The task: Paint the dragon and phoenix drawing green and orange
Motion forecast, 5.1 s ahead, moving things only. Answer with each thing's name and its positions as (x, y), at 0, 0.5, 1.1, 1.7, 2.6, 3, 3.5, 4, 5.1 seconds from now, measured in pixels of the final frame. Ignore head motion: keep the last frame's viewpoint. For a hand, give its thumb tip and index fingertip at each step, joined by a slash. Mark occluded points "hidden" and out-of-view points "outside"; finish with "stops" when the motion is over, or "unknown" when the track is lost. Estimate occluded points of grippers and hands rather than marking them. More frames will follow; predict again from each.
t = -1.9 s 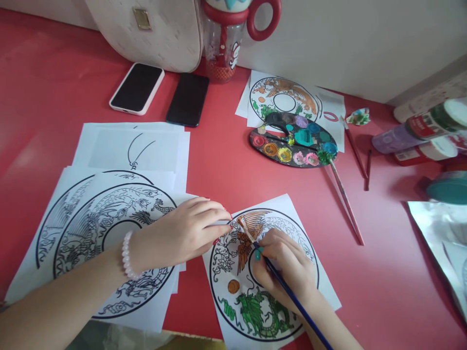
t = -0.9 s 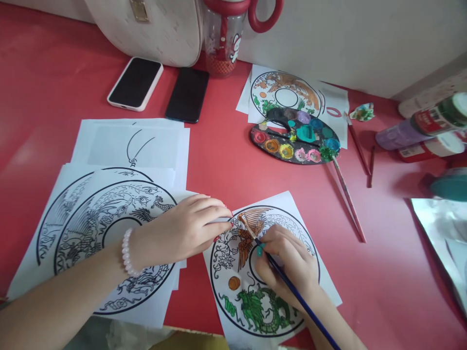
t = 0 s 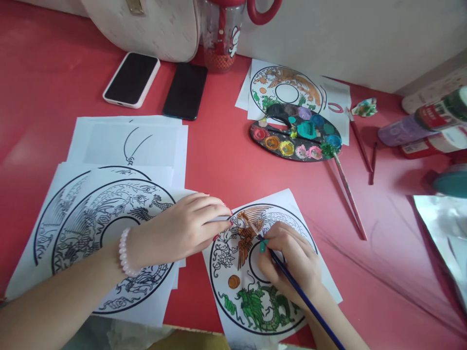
blue-handled paintbrush: (293, 281) (293, 281) (290, 283) (296, 284) (298, 290) (298, 291) (298, 291) (302, 298) (336, 260)
right hand: (267, 243)/(270, 259) (269, 244)/(274, 262) (268, 249)/(273, 266) (272, 250)/(278, 269) (276, 256)/(281, 275) (276, 257)/(280, 277) (277, 257)/(283, 277) (277, 260)/(282, 281) (309, 219)/(292, 214)

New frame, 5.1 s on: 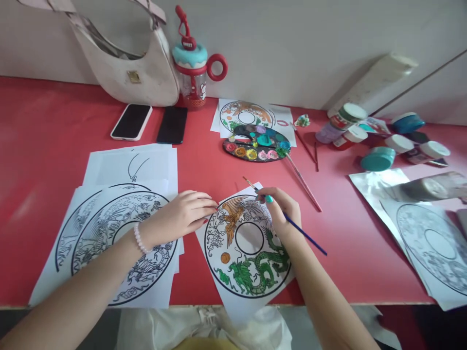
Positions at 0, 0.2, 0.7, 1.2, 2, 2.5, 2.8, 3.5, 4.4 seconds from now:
blue-handled paintbrush: (287, 218) (282, 197) (265, 170) (269, 170) (270, 169) (289, 180) (304, 257) (257, 250) (255, 245)
right hand: (266, 195)/(258, 196) (268, 181)/(263, 179) (253, 159)/(255, 163) (257, 156)/(262, 162) (258, 155)/(261, 162) (267, 159)/(260, 168) (260, 220)/(266, 233) (245, 237)/(254, 250) (246, 233)/(250, 245)

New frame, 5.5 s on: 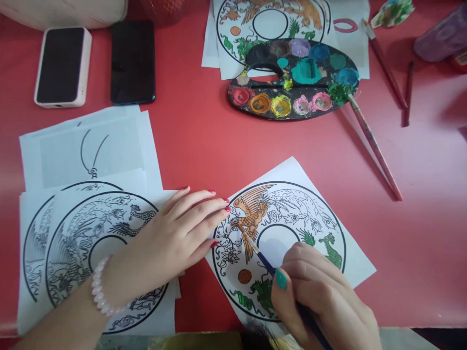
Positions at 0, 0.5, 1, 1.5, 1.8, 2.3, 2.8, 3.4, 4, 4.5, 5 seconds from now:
blue-handled paintbrush: (298, 305) (295, 306) (295, 306) (295, 309) (292, 311) (292, 313) (290, 314) (286, 317) (286, 311) stops
right hand: (278, 268)/(292, 318) (275, 270)/(289, 320) (278, 270)/(292, 320) (278, 271)/(293, 320) (274, 272)/(288, 321) (276, 272)/(292, 324) (273, 270)/(291, 329) (269, 278)/(285, 328) (266, 272)/(284, 321) (265, 275)/(280, 325) (264, 275)/(278, 326)

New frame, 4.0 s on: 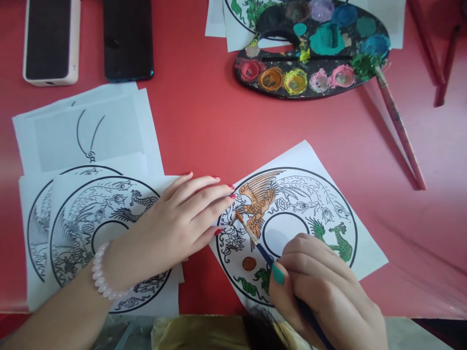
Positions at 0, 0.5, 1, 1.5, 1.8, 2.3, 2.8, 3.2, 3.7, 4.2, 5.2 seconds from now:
blue-handled paintbrush: (296, 300) (293, 305) (292, 302) (296, 301) (295, 292) (291, 295) (295, 295) (292, 291) (299, 300) (320, 320) (330, 333)
right hand: (274, 260)/(293, 310) (272, 264)/(289, 314) (271, 263)/(287, 315) (276, 263)/(294, 318) (274, 257)/(285, 301) (269, 257)/(283, 298) (270, 259)/(285, 303) (267, 253)/(283, 296) (268, 259)/(293, 305) (276, 248)/(303, 302) (275, 250)/(301, 303)

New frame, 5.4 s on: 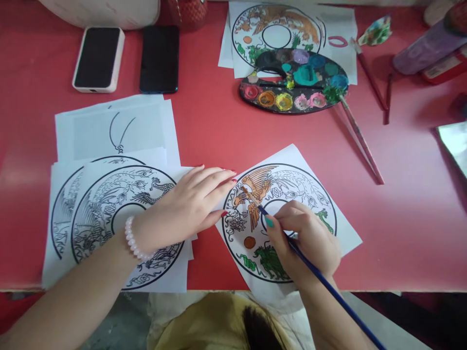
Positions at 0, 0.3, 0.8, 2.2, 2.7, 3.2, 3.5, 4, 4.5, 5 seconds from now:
blue-handled paintbrush: (308, 263) (310, 264) (308, 260) (352, 116) (334, 201) (314, 203) (313, 203) (311, 205) (310, 205) (313, 207)
left hand: (224, 209)/(237, 183) (224, 209)/(238, 183) (224, 208)/(236, 183) (217, 194)/(228, 178) stops
right hand: (267, 215)/(282, 239) (267, 213)/(283, 239) (267, 210)/(281, 234) (328, 79)/(297, 103) (285, 192)/(306, 201) (273, 190)/(292, 199) (273, 190)/(292, 200) (274, 192)/(291, 202) (275, 192)/(290, 202) (280, 193)/(301, 204)

